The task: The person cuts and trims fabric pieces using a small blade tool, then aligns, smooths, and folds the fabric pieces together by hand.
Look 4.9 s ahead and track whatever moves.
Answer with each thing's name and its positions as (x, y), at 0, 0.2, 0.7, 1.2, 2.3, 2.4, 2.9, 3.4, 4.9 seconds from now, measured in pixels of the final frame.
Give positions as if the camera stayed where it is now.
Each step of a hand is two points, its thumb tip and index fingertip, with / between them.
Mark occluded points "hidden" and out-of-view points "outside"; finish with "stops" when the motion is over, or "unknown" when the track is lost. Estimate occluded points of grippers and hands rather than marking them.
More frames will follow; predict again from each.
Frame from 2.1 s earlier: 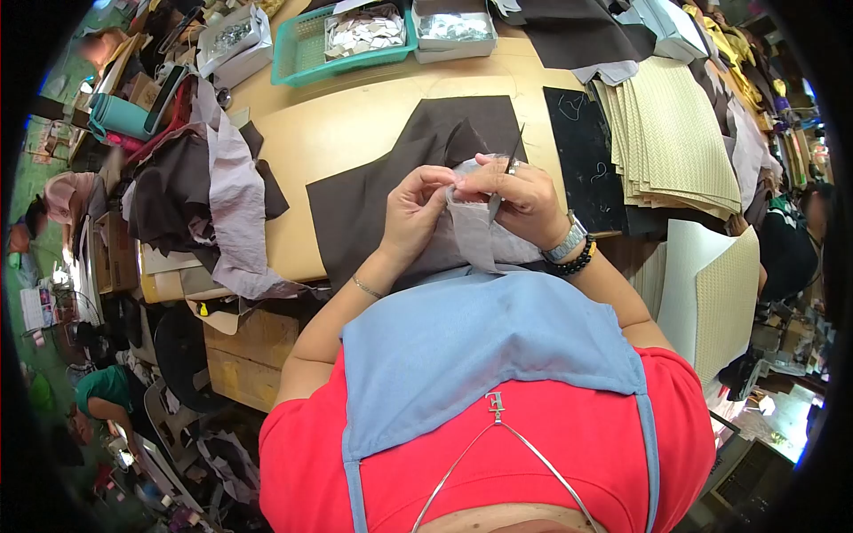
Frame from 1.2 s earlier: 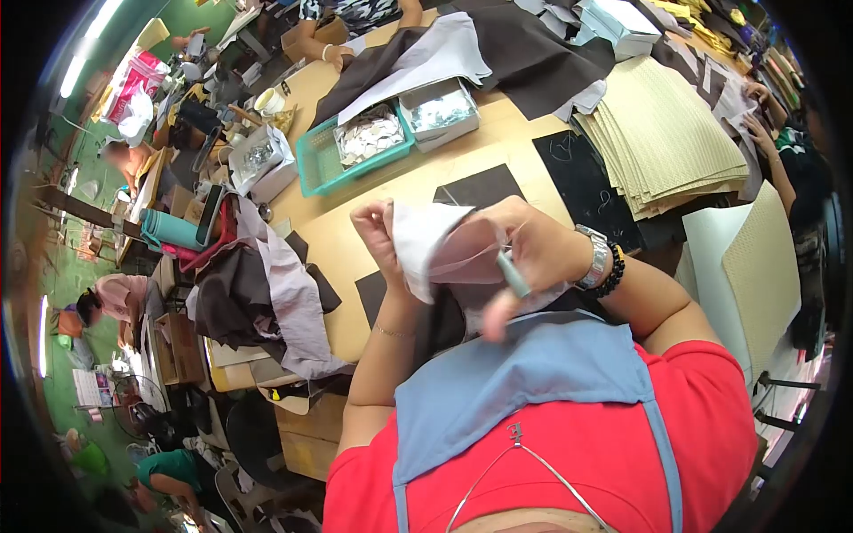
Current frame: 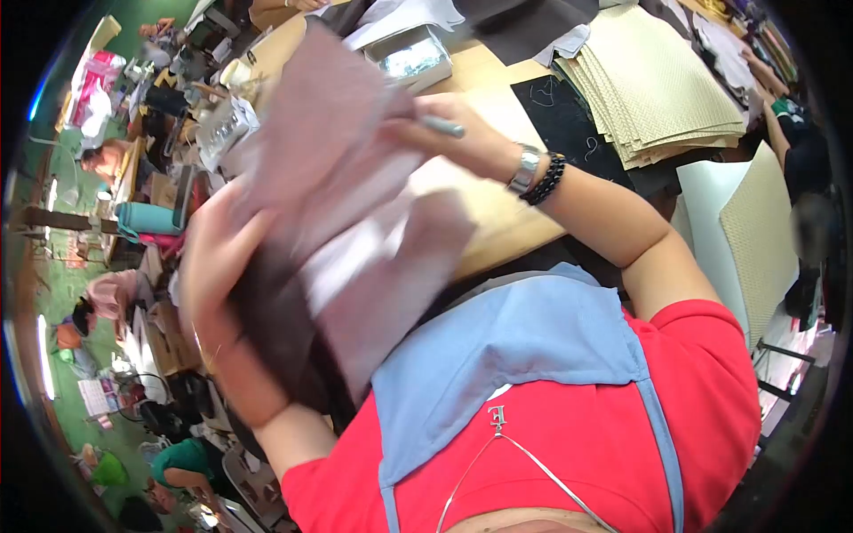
dark brown fabric piece with lavender lining: (340, 233) (453, 224) (441, 208) (449, 216) (450, 232) stops
small blade tool with gray-green handle: (435, 124) (518, 130) (491, 188) (493, 240) (501, 212) (504, 209) (478, 178) (477, 167) (475, 175)
left hand: (273, 213)/(268, 180) (430, 179)/(414, 177) (393, 146)/(402, 139) (420, 153)/(407, 159) (445, 207)/(424, 202) (452, 214)/(430, 189) (454, 216)/(431, 188) (444, 210)/(432, 196) (449, 217)/(433, 184)
right hand: (386, 130)/(381, 135) (494, 124)/(502, 123) (460, 197)/(463, 186) (473, 234)/(476, 233) (480, 223)/(471, 197) (481, 218)/(473, 195) (448, 180)/(440, 173) (449, 182)/(447, 175) (450, 191)/(452, 185)

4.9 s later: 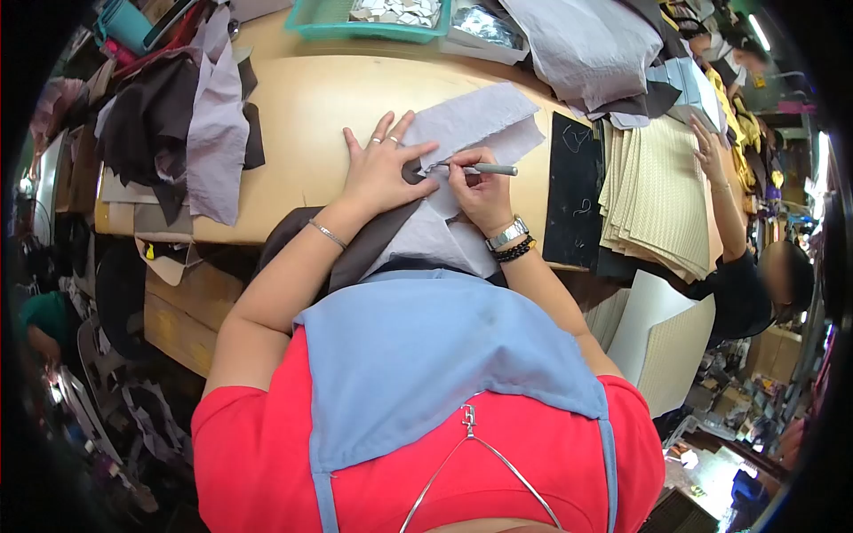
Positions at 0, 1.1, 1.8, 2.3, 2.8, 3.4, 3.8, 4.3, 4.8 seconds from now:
dark brown fabric piece with lavender lining: (426, 207) (427, 204) (432, 200) (436, 187) (436, 187) (434, 190) (438, 193) (434, 180) (432, 185)
small blade tool with gray-green handle: (482, 168) (494, 159) (518, 152) (535, 140) (552, 121) (584, 129) (533, 147) (523, 152) (516, 140)
left hand: (430, 189)/(434, 149) (431, 188)/(433, 148) (452, 183)/(450, 133) (452, 184)/(452, 132) (451, 184)/(451, 132) (452, 185)/(449, 132) (482, 133)/(485, 114) (469, 126)/(489, 102) (469, 127)/(495, 115)
right hand: (450, 167)/(455, 162) (465, 154)/(469, 150) (493, 145)/(496, 141) (512, 131)/(514, 127) (530, 111)/(529, 111) (570, 111)/(573, 109) (517, 133)/(522, 128) (509, 142)/(518, 139) (500, 142)/(507, 137)

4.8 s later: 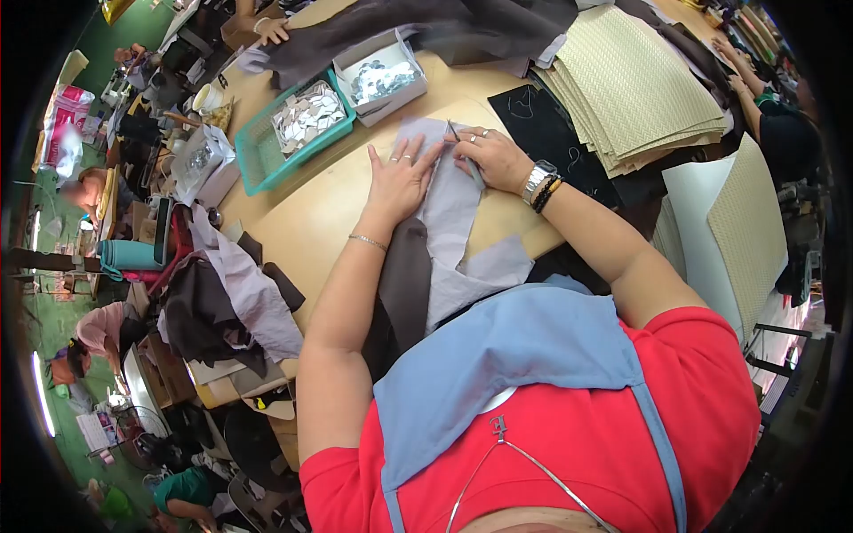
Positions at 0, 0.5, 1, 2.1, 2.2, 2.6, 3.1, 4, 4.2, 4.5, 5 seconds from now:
dark brown fabric piece with lavender lining: (435, 236) (436, 235) (436, 236) (443, 231) (444, 232) (443, 234) (443, 233) (440, 242) (440, 247) (438, 250) (434, 254)
small blade tool with gray-green handle: (467, 155) (470, 160) (469, 164) (544, 127) stops
left hand: (429, 170)/(441, 144) (431, 170)/(442, 143) (428, 171)/(443, 145) (451, 168)/(441, 135) (455, 168)/(443, 135) (459, 166)/(443, 134) (458, 169)/(443, 137) (438, 220)/(426, 204) (436, 230)/(423, 214) (434, 241)/(420, 225) (430, 247)/(419, 231)
right hand: (459, 164)/(461, 156) (459, 162)/(461, 153) (457, 165)/(460, 156) (462, 148)/(451, 132) (461, 148)/(452, 129) (459, 145)/(452, 127) (457, 150)/(447, 135) (468, 165)/(439, 162) (463, 172)/(436, 170) (457, 185)/(432, 182) (455, 209)/(427, 204)

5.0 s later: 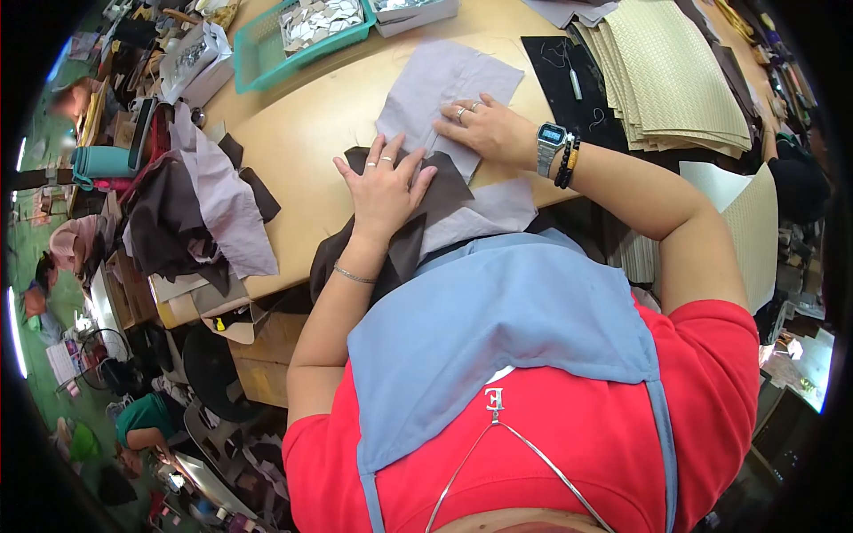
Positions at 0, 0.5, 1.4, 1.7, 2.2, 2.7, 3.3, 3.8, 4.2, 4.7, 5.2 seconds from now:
dark brown fabric piece with lavender lining: (433, 180) (432, 184) (432, 176) (430, 177) (428, 179) (429, 178) (426, 173) (331, 76) (376, 119) (391, 127) (427, 153)
left hand: (430, 172)/(421, 152) (426, 172)/(412, 157) (425, 173)/(419, 157) (425, 174)/(418, 153) (425, 171)/(419, 156) (426, 174)/(418, 153) (331, 74)/(332, 66) (61, 208)/(73, 140) (441, 207)/(407, 146) (444, 41)/(433, 20) (524, 141)/(524, 108)
right hand: (464, 137)/(435, 126) (463, 166)/(424, 149) (486, 69)/(477, 46) (451, 185)/(428, 146) (460, 95)/(463, 49) (460, 105)/(457, 64) (560, 80)/(508, 61) (502, 35)/(484, 15) (491, 104)/(496, 82) (466, 247)/(452, 238) (495, 180)/(491, 163)

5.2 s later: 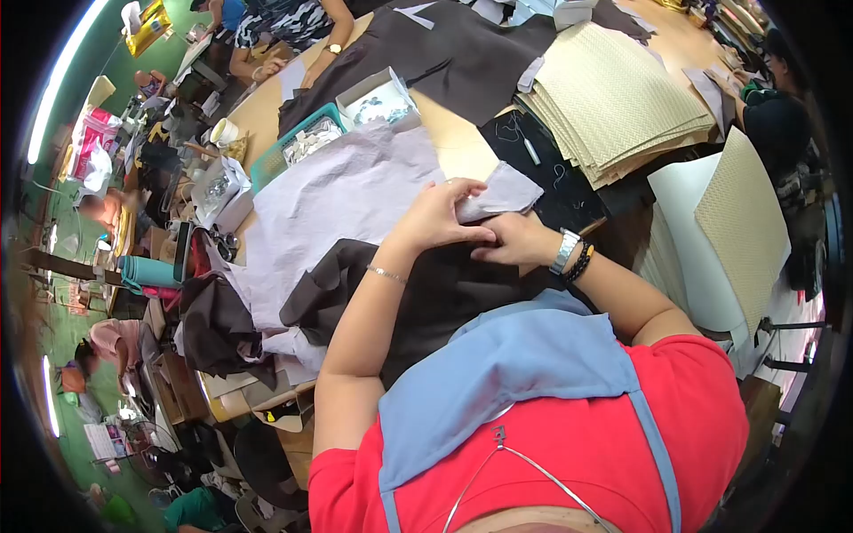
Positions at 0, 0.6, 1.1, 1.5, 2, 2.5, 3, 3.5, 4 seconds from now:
dark brown fabric piece with lavender lining: (407, 253) (391, 247) (391, 260) (389, 265) (389, 264) (387, 259) (381, 278) (276, 463) (419, 273)
left hand: (488, 221)/(483, 192) (391, 182)/(395, 182) (393, 184)/(393, 186) (397, 184)/(396, 187) (353, 192)/(368, 193) (346, 232)/(354, 194) (332, 261)/(330, 228) (186, 429)/(175, 429) (375, 193)/(378, 184)
right hand: (474, 259)/(471, 246) (451, 175)/(436, 167) (414, 232)/(388, 197) (415, 230)/(384, 200) (432, 210)/(422, 204) (421, 208)/(410, 191) (333, 248)/(290, 244) (226, 511)/(221, 521) (424, 213)/(425, 218)

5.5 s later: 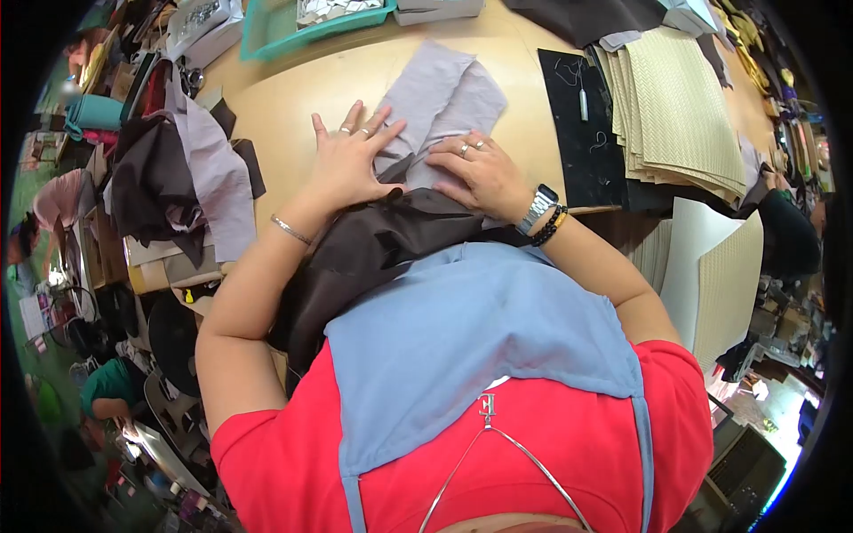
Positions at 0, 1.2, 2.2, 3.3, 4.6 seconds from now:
small blade tool with gray-green handle: (582, 101) (582, 101) (582, 101) (582, 103) (487, 128)
left hand: (402, 193)/(402, 124) (403, 195)/(395, 126) (405, 166)/(418, 144) (427, 184)/(419, 135) unknown
right hand: (442, 185)/(430, 160) (441, 201)/(430, 178) (458, 192)/(468, 181) (580, 104)/(582, 93) (470, 136)/(468, 128)

